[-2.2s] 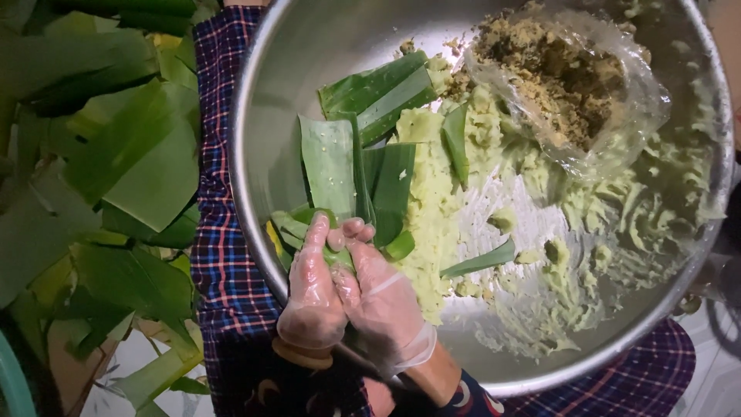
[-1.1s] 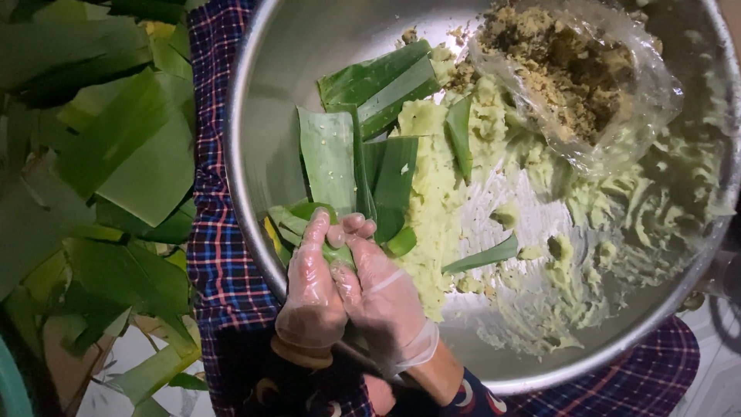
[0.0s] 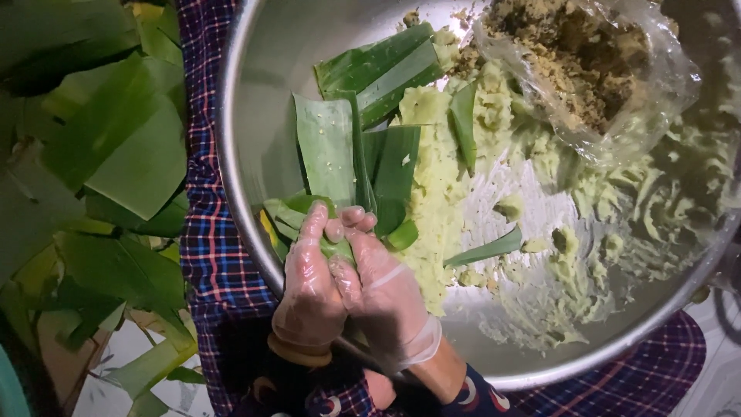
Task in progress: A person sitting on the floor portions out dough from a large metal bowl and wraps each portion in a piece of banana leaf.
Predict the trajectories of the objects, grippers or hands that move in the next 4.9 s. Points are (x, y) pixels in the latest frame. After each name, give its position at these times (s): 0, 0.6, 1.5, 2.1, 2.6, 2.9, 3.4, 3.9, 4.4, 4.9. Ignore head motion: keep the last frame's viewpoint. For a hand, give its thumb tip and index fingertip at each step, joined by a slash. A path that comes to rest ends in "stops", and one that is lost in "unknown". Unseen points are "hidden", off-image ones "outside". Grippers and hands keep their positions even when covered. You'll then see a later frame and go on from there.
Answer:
leaf-wrapped dough parcel: (336, 247) (336, 248) (340, 251) (340, 251) (339, 251) (336, 248) (341, 250) (347, 248) (350, 251) (348, 255)
left hand: (349, 260)/(327, 204) (346, 260)/(326, 209) (350, 267)/(328, 210) (341, 251)/(344, 216) (340, 255)/(342, 219) (304, 264)/(332, 202) (323, 256)/(338, 206) (340, 254)/(355, 215) (318, 229)/(355, 214) (350, 221)/(339, 232)
right hand: (341, 271)/(331, 231) (342, 274)/(330, 232) (332, 290)/(333, 264) (344, 277)/(335, 235) (346, 272)/(342, 241) (334, 280)/(329, 236) (345, 278)/(335, 231) (344, 273)/(343, 227) (339, 269)/(336, 236) (338, 266)/(329, 224)

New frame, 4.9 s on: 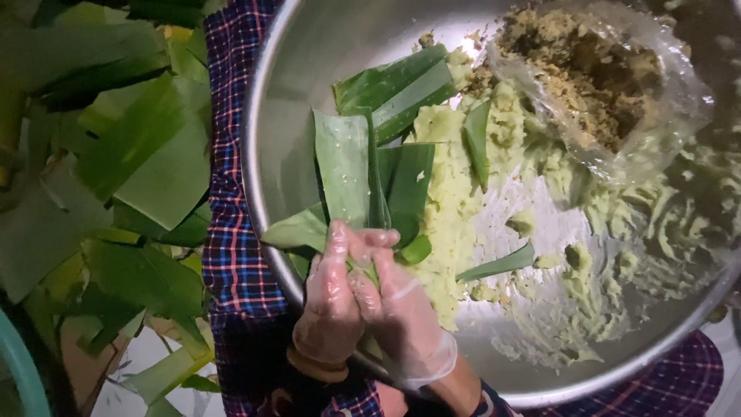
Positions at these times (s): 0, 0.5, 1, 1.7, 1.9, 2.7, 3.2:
leaf-wrapped dough parcel: (362, 271) (359, 267) (374, 261) (387, 270) (384, 270) (369, 274) (369, 269)
small light green banana leaf piece: (301, 232) (286, 241) (332, 219) (367, 205) (391, 189) (515, 222) (378, 240)
left hand: (364, 238)/(355, 250) (332, 257)/(360, 226) (324, 226)/(353, 198) (381, 265)/(388, 205) (383, 270)/(390, 212) (364, 243)/(404, 233) (347, 234)/(373, 208)
right hand: (352, 282)/(344, 241) (349, 272)/(339, 259) (387, 290)/(376, 236) (415, 238)/(407, 239) (393, 265)/(395, 221) (530, 223)/(524, 219) (379, 296)/(392, 249)

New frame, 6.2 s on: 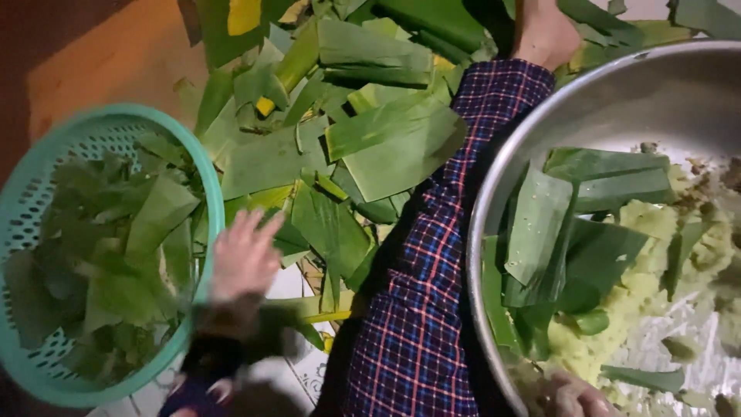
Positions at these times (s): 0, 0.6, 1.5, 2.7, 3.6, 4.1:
bunch of banana leaf pieces: (394, 145) (394, 145) (304, 83) hidden hidden hidden
dark green banana leaf piece: hidden hidden hidden hidden (548, 259) (648, 205)
left hand: (273, 242)/(282, 213) (253, 256)/(263, 217) (264, 82)/(276, 74) (407, 151)/(404, 120) (541, 239)/(569, 211) (625, 299)/(677, 286)
right hand: (575, 386)/(558, 379) (549, 365)/(534, 358) (538, 375)/(528, 370) (518, 377)/(507, 365) outside (656, 389)/(655, 343)

